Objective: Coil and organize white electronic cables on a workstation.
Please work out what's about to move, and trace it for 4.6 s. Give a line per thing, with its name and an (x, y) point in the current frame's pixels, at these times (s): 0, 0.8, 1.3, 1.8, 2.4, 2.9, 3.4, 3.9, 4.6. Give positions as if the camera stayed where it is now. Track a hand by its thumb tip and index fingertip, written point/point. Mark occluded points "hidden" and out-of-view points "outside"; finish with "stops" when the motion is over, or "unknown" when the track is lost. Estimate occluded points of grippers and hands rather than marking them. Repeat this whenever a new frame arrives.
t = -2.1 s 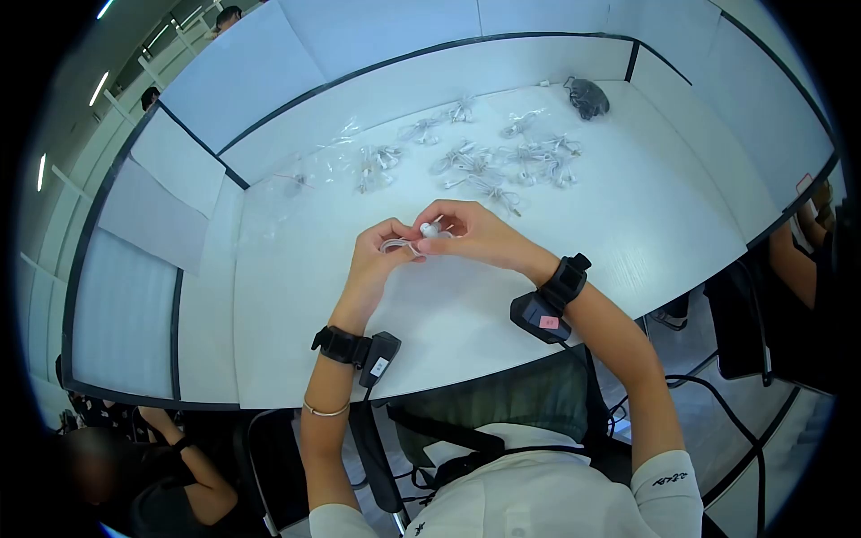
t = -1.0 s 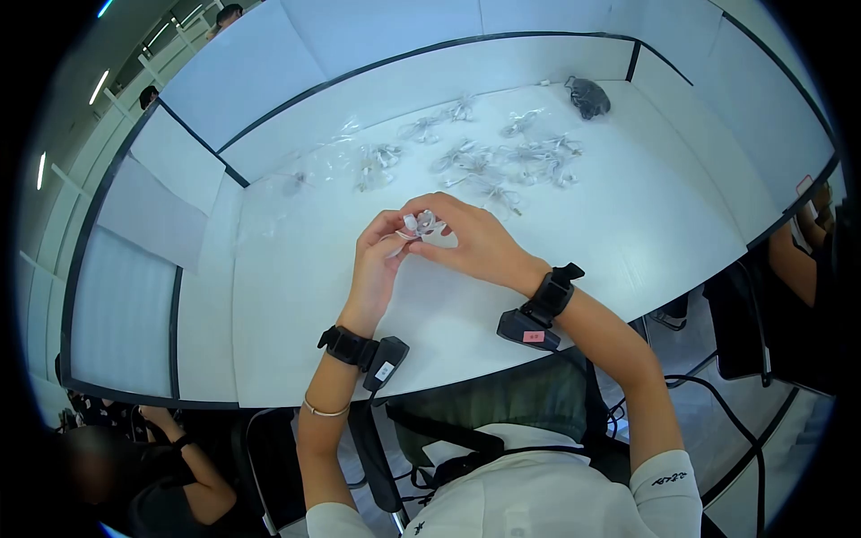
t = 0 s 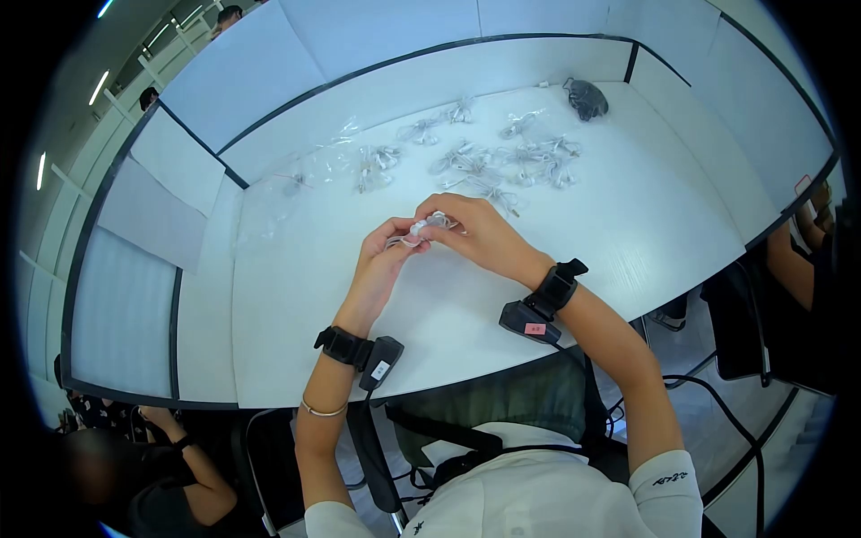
right hand: (429, 232)/(424, 220) (431, 238)/(421, 226) (428, 240)/(422, 230) (422, 250)/(414, 229) (427, 239)/(414, 219) (431, 231)/(415, 215) stops

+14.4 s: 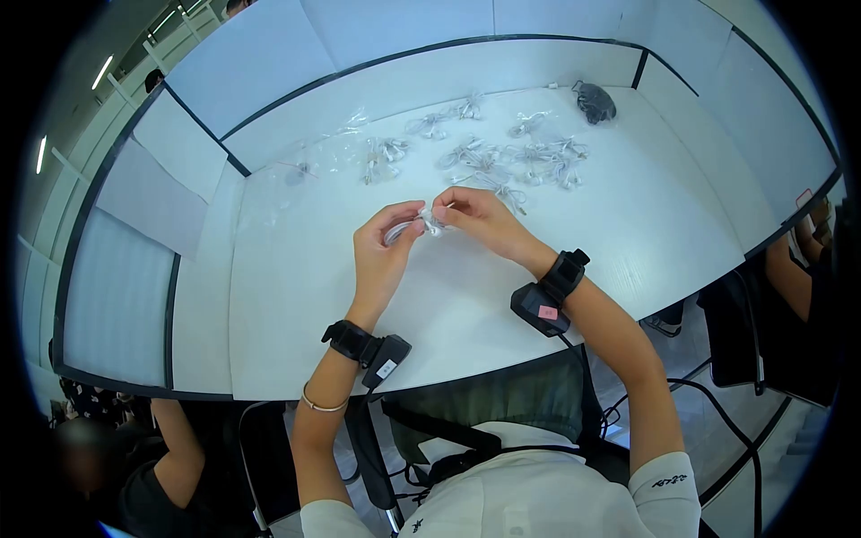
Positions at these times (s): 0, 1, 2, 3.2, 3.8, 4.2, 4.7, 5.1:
left hand: (422, 222)/(418, 204) (428, 223)/(427, 209) (429, 226)/(428, 215) (430, 226)/(433, 216) (412, 213)/(413, 208) stops
right hand: (438, 213)/(435, 217) (441, 219)/(443, 213) (442, 218)/(439, 210) (442, 211)/(442, 207) (433, 230)/(434, 209) (426, 229)/(430, 207) (428, 218)/(439, 207) (423, 221)/(437, 209)

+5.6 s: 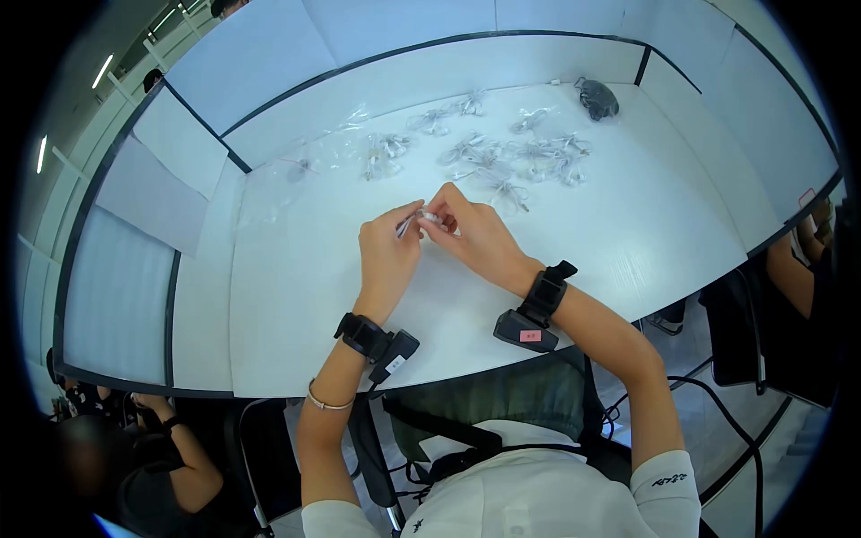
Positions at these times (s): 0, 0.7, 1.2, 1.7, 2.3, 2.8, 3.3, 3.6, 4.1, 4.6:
left hand: (416, 220)/(421, 202) (409, 213)/(410, 197) (418, 217)/(406, 203) (428, 216)/(426, 208) (417, 208)/(419, 209) (423, 218)/(423, 216) (427, 223)/(418, 221) (425, 229)/(416, 223) (418, 221)/(413, 219) (425, 225)/(422, 207)
right hand: (425, 225)/(440, 212) (422, 230)/(436, 216) (429, 225)/(436, 217) (436, 218)/(439, 216) (439, 213)/(444, 208) (445, 216)/(450, 212) (440, 218)/(444, 213) (443, 218)/(444, 212) (444, 212)/(448, 207) (446, 208)/(448, 206)

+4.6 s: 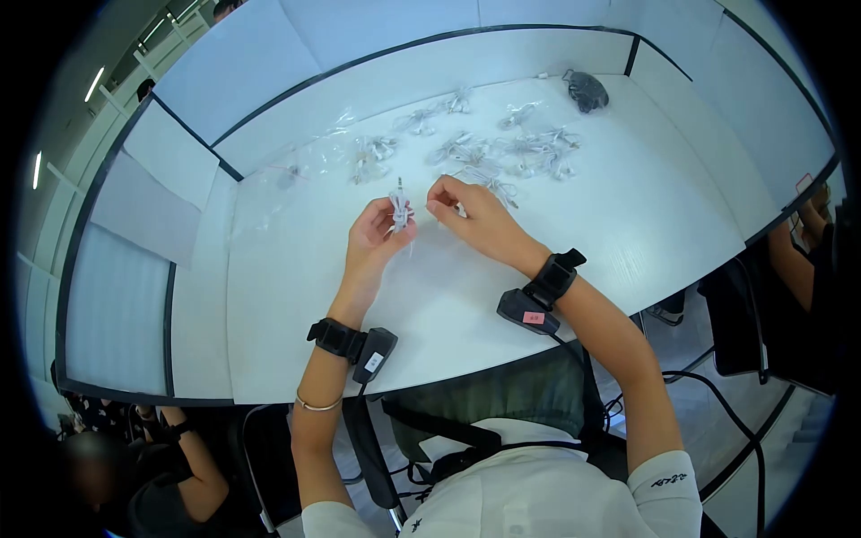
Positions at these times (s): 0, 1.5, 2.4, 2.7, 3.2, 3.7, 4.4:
left hand: (412, 226)/(408, 208) (416, 222)/(416, 210) (410, 221)/(419, 231) (411, 223)/(421, 222) (412, 216)/(424, 212) (417, 216)/(417, 212) (410, 209)/(407, 204)

